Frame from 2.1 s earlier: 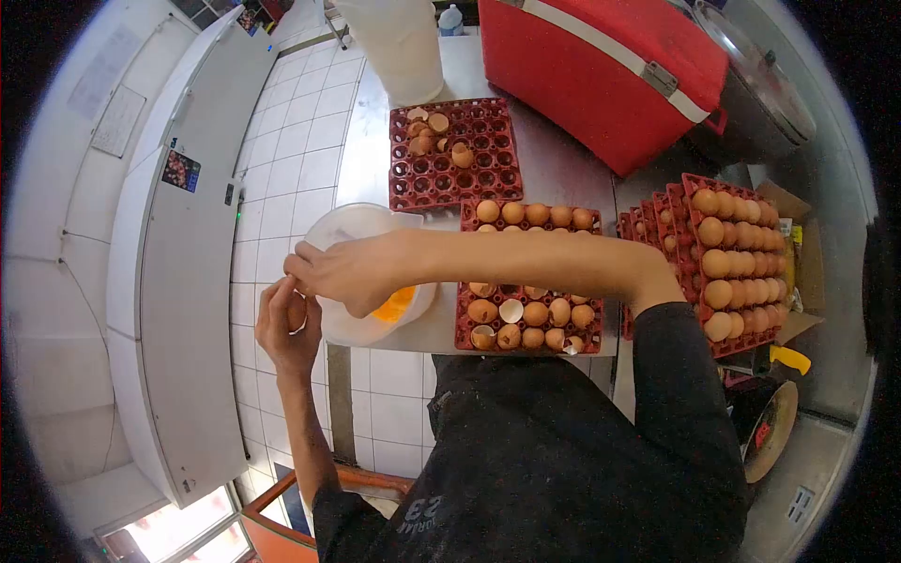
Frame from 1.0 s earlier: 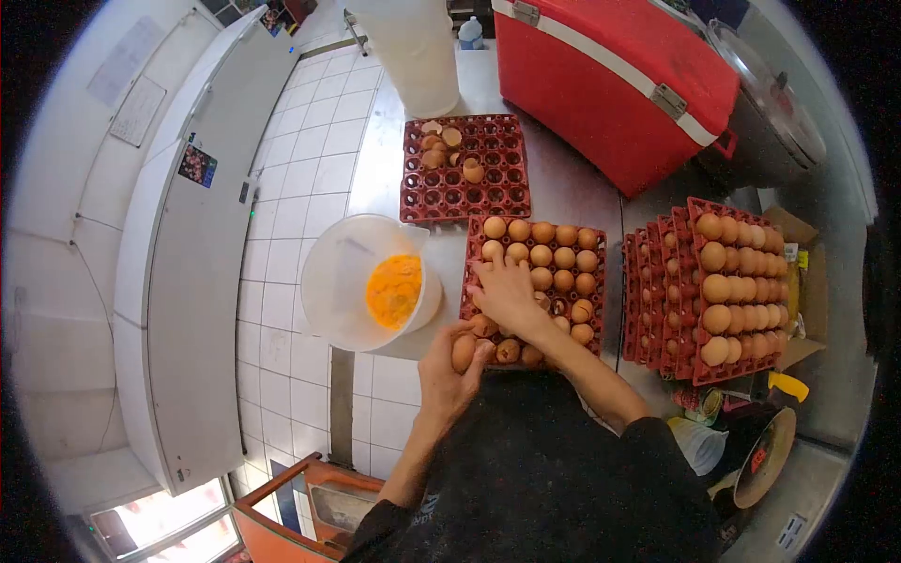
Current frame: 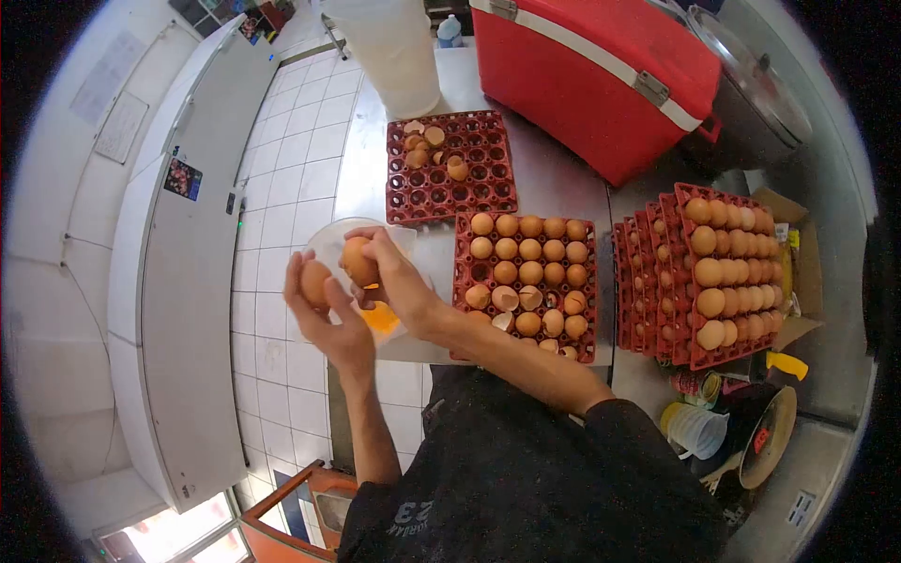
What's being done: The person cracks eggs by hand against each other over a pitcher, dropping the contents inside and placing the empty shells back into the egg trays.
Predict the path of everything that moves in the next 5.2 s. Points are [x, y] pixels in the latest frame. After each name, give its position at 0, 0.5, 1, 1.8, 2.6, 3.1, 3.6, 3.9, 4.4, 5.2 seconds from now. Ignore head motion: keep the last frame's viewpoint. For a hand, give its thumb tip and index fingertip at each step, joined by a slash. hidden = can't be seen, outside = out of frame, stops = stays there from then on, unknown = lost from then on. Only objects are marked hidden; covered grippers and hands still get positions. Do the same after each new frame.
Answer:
brown egg: [317, 284] [302, 308] [302, 310] [459, 327] [369, 298] [310, 280] [320, 296] [292, 289] [323, 305] [494, 311]
brown egg: [360, 260] [323, 278] [313, 275] [482, 271] stops
brown egg: [505, 272] [505, 272] [505, 272] hidden [483, 238] [358, 254] [337, 267] [309, 259] [340, 274] [508, 271]
brown egg: [531, 273] [531, 273] [531, 273] [531, 273] [531, 273] [531, 273] [531, 273] [531, 273] [531, 273] [482, 262]
left hand: [331, 274]/[293, 254] [326, 293]/[311, 259] [313, 293]/[303, 269] [481, 311]/[463, 293] [401, 309]/[348, 265] [322, 273]/[289, 258] [338, 278]/[325, 249] [307, 274]/[296, 244] [339, 294]/[327, 276] [504, 307]/[494, 289]
right hand: [366, 240]/[348, 239] [334, 301]/[322, 283] [336, 289]/[323, 273] [487, 281]/[488, 252] [484, 223]/[471, 215] [356, 239]/[345, 232] [343, 281]/[332, 252] [322, 269]/[301, 239] [359, 304]/[343, 271] [518, 272]/[531, 250]

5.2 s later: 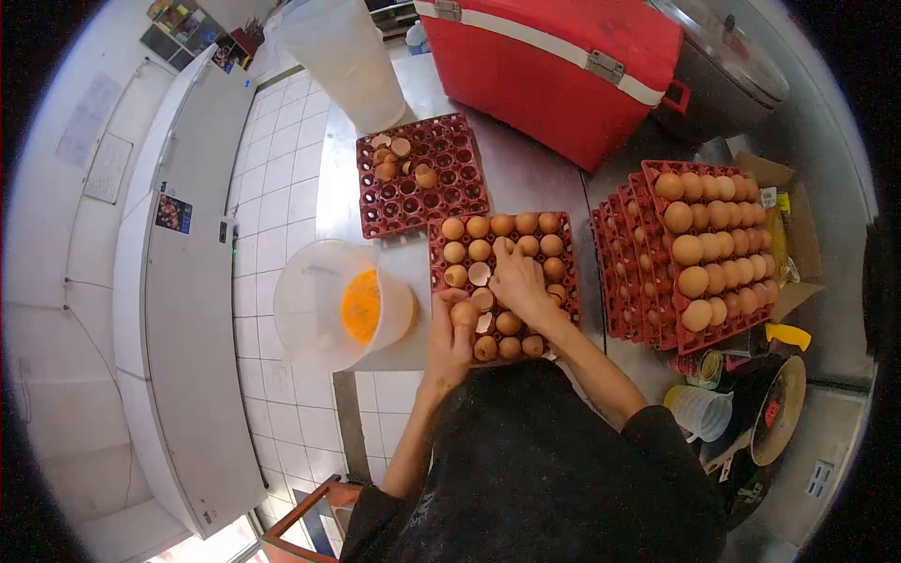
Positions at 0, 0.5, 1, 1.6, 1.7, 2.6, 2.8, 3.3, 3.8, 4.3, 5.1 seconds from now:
brown egg: [463, 315] [356, 281] [292, 320] [293, 301] [286, 303] [297, 329] [382, 339] [457, 333] [449, 297] [311, 292] [293, 305]
brown egg: [440, 269] [387, 266] [320, 293] [312, 281] [305, 282] [306, 301] [411, 298] [501, 271] stops
brown egg: [528, 269] [528, 269] [528, 269] [528, 269] [528, 269] [528, 269] [528, 269] [525, 262] [520, 253] [344, 274] [311, 283]
left hand: [472, 310]/[461, 293] [378, 278]/[340, 254] [309, 312]/[291, 278] [307, 292]/[294, 266] [300, 291]/[286, 265] [313, 310]/[295, 287] [404, 319]/[380, 295] [477, 319]/[459, 304] [468, 300]/[442, 271] [321, 293]/[289, 278] [305, 299]/[291, 268]
right hand: [492, 273]/[503, 249] [397, 242]/[374, 239] [310, 310]/[310, 281] [314, 292]/[308, 271] [306, 293]/[294, 270] [330, 317]/[301, 300] [404, 314]/[395, 279] [519, 276]/[529, 250] [534, 234]/[515, 227] [353, 259]/[337, 257] [314, 297]/[305, 276]

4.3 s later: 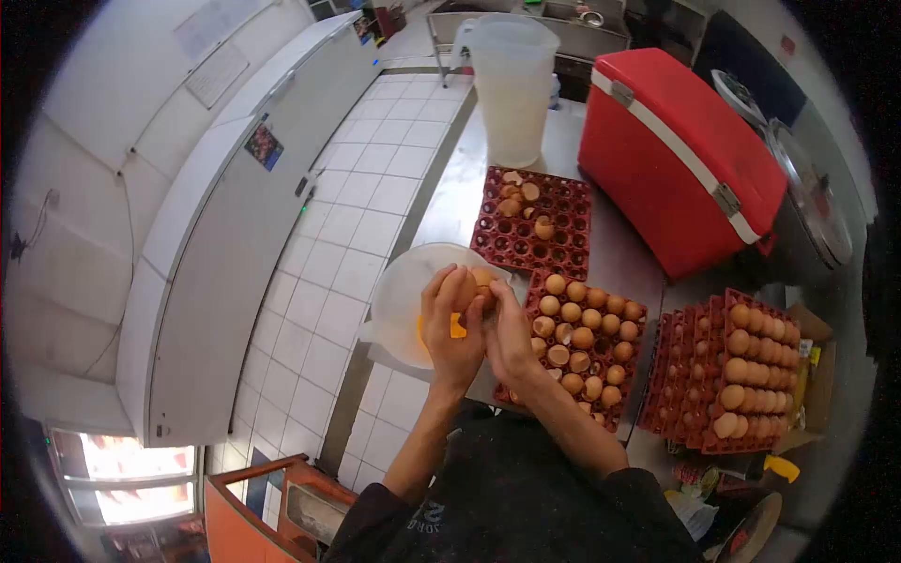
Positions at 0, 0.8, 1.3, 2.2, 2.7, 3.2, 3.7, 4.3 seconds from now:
brown egg: [459, 289] [417, 291] [392, 297] [492, 341] [568, 390] [578, 347] [428, 276] [436, 277]
brown egg: [481, 286] [441, 279] [425, 274] [562, 313] [603, 350] [603, 350] [603, 350] hidden
brown egg: [624, 350] [624, 350] [624, 350] [624, 350] [623, 351] [630, 320] [468, 281] [464, 286]
left hand: [465, 294]/[444, 267] [430, 290]/[432, 257] [409, 289]/[417, 262] [516, 330]/[516, 304] [581, 381]/[576, 364] [593, 360]/[579, 319] [442, 280]/[413, 249] [433, 284]/[431, 256]
right hand: [497, 277]/[478, 268] [438, 292]/[433, 270] [449, 291]/[429, 267] [557, 319]/[551, 301] [617, 347]/[637, 338] [646, 319]/[631, 297] [481, 263]/[458, 261] [443, 287]/[434, 253]

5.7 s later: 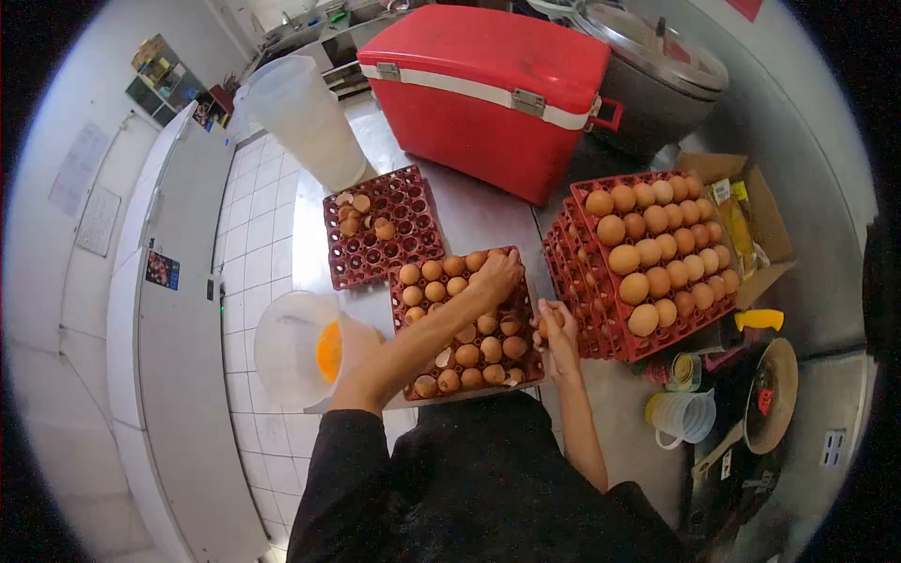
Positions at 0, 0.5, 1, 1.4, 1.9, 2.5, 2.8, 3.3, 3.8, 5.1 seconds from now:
brown egg: [549, 322] [364, 301] [241, 345] [241, 344] [225, 349] [513, 313] [529, 302] [436, 287] [247, 349] [388, 338]
brown egg: [504, 277] [345, 306] [267, 345] [266, 340] [248, 337] [480, 298] hidden hidden hidden hidden
brown egg: [467, 284] [467, 284] [467, 284] [467, 284] [467, 284] [467, 284] [442, 285] [375, 288] [280, 337] [405, 332]
left hand: [505, 278]/[509, 266] [361, 310]/[329, 288] [266, 347]/[258, 332] [274, 347]/[261, 326] [261, 356]/[247, 327] [491, 305]/[486, 290] [483, 280]/[482, 263] [386, 298]/[356, 261] [278, 345]/[252, 332] [406, 347]/[388, 322]
right hand: [543, 298]/[539, 307] [391, 282]/[373, 278] [276, 343]/[264, 320] [272, 346]/[260, 323] [272, 332]/[240, 315] [505, 312]/[507, 298] [517, 294]/[525, 284] [466, 261]/[451, 257] [286, 319]/[278, 315] [404, 337]/[393, 304]

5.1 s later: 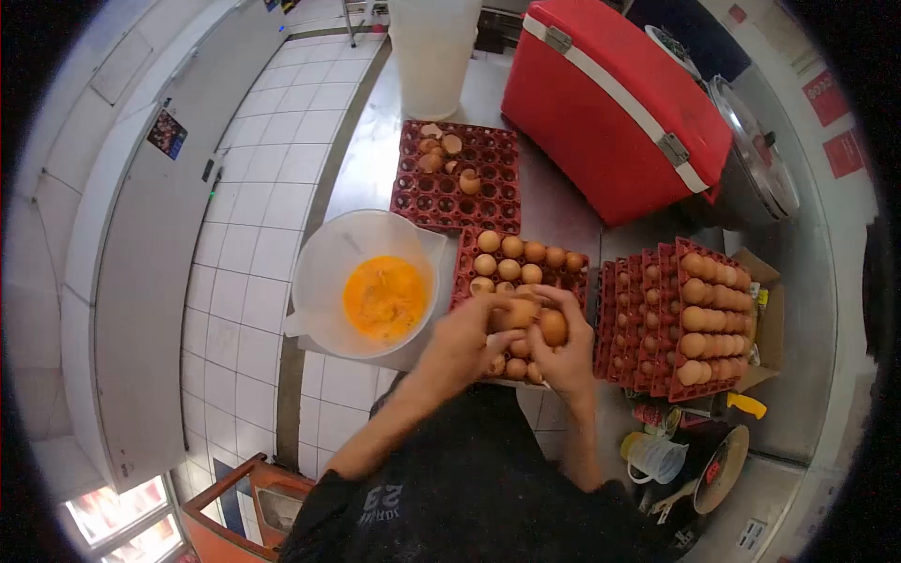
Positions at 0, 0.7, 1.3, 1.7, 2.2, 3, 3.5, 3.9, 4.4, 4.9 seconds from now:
brown egg: [552, 327] [588, 310] [457, 255] [403, 277] [388, 275] [581, 292] [504, 271] [420, 269] [392, 293] [390, 278]
brown egg: [531, 274] [484, 266] [423, 255] [359, 273] [343, 263] [532, 275] stops
brown egg: [484, 265] [484, 265] hidden hidden hidden hidden [456, 263] [375, 267] [353, 282] [346, 273]
left hand: [513, 329]/[504, 296] [536, 275]/[532, 265] [436, 271]/[406, 232] [364, 288]/[352, 248] [342, 287]/[340, 242] [493, 267]/[484, 246] [483, 280]/[461, 237] [383, 273]/[368, 237] [351, 294]/[348, 257] [334, 289]/[339, 247]
right hand: [529, 321]/[533, 283] [586, 293]/[586, 299] [468, 239]/[446, 220] [374, 283]/[363, 244] [368, 271]/[355, 230] [566, 279]/[568, 269] [529, 253]/[503, 236] [424, 258]/[407, 236] [368, 293]/[357, 251] [371, 280]/[347, 238]

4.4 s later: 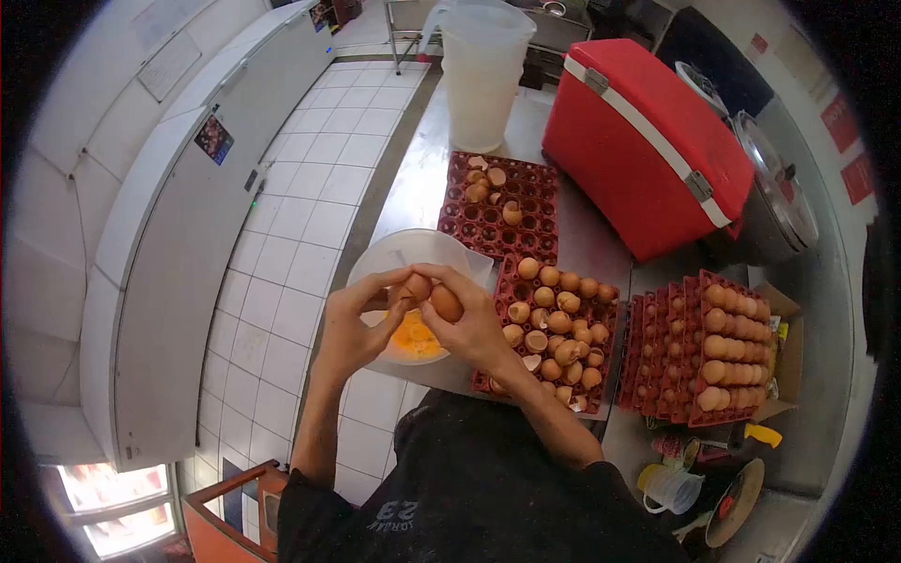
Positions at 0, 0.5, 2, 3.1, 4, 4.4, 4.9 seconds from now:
brown egg: [446, 303] [449, 287] [601, 328] [454, 280] [428, 283] [410, 277] [536, 322]
brown egg: [412, 289] [407, 280] hidden hidden hidden hidden [518, 305]
brown egg: [543, 296] [543, 296] [576, 291] [413, 280] [408, 295] [384, 300] [506, 352]
left hand: [407, 301]/[408, 267] [392, 295]/[404, 256] [576, 297]/[564, 261] [420, 288]/[396, 263] [425, 298]/[421, 263] [397, 287]/[403, 261] [521, 346]/[517, 313]
right hand: [424, 301]/[418, 262] [428, 289]/[415, 248] [613, 305]/[603, 305] [464, 272]/[448, 245] [431, 297]/[418, 265] [423, 293]/[403, 253] [536, 333]/[529, 313]

